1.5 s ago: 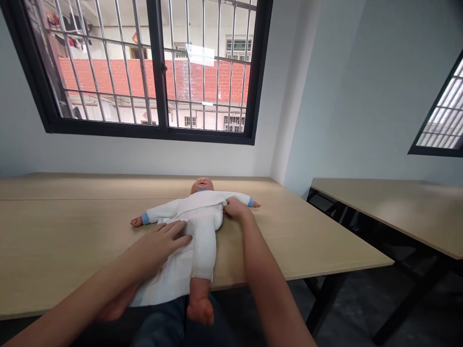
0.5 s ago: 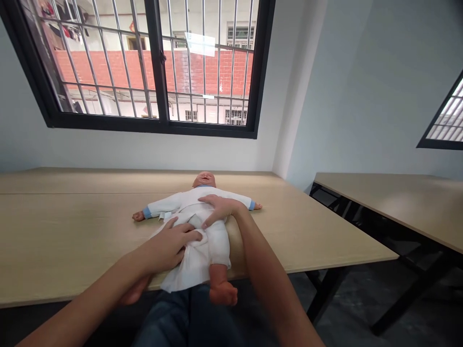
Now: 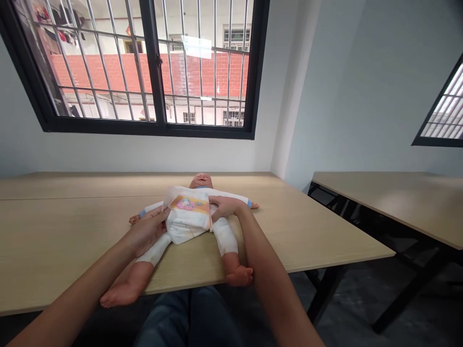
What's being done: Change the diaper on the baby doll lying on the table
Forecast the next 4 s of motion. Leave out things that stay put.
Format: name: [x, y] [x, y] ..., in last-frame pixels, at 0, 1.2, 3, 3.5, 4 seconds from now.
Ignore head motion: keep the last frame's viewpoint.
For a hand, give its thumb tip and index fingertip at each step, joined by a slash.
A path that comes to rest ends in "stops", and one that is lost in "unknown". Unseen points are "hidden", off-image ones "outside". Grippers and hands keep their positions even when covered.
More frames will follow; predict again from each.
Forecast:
white patterned diaper: hidden [187, 212] [185, 229] [190, 232] [187, 234]

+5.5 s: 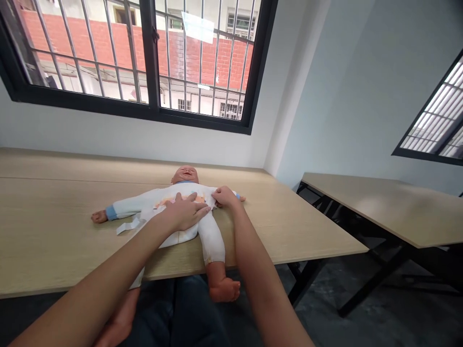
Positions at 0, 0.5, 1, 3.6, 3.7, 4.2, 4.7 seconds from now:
white patterned diaper: [179, 220] [179, 219] [176, 220] [159, 215] [157, 216] [154, 214] [152, 215]

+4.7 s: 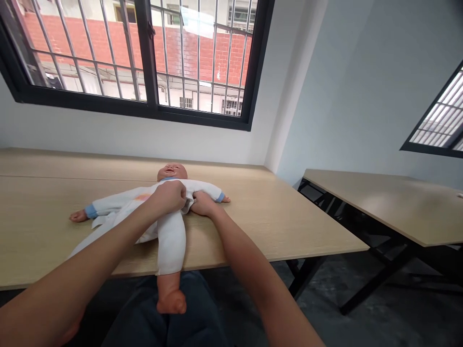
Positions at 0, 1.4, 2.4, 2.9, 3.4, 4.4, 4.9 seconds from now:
white patterned diaper: [146, 212] [136, 210] [138, 220] [139, 219] [135, 218] [137, 220] [140, 223]
left hand: [177, 202]/[181, 202] [185, 201]/[187, 195] [186, 217]/[187, 207] [200, 218]/[187, 207] [193, 218]/[187, 214] [180, 226]/[180, 223] [105, 243]/[112, 226]
right hand: [192, 207]/[189, 204] [201, 201]/[198, 202] [200, 200]/[195, 199] [198, 201]/[198, 194] [193, 193]/[196, 189] [169, 197]/[172, 193] [158, 200]/[159, 191]

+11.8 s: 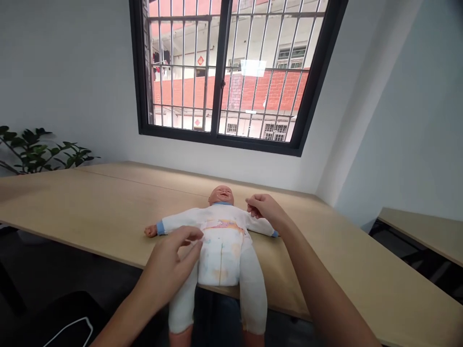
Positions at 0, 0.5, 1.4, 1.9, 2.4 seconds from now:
left hand: [203, 242]/[205, 238] [221, 250]/[225, 227] [217, 258]/[219, 238] [203, 275]/[195, 249] [208, 239]/[199, 224]
right hand: [246, 200]/[252, 209] [240, 220]/[244, 225] [240, 225]/[233, 223] [247, 215]/[244, 215] [239, 234]/[239, 228]

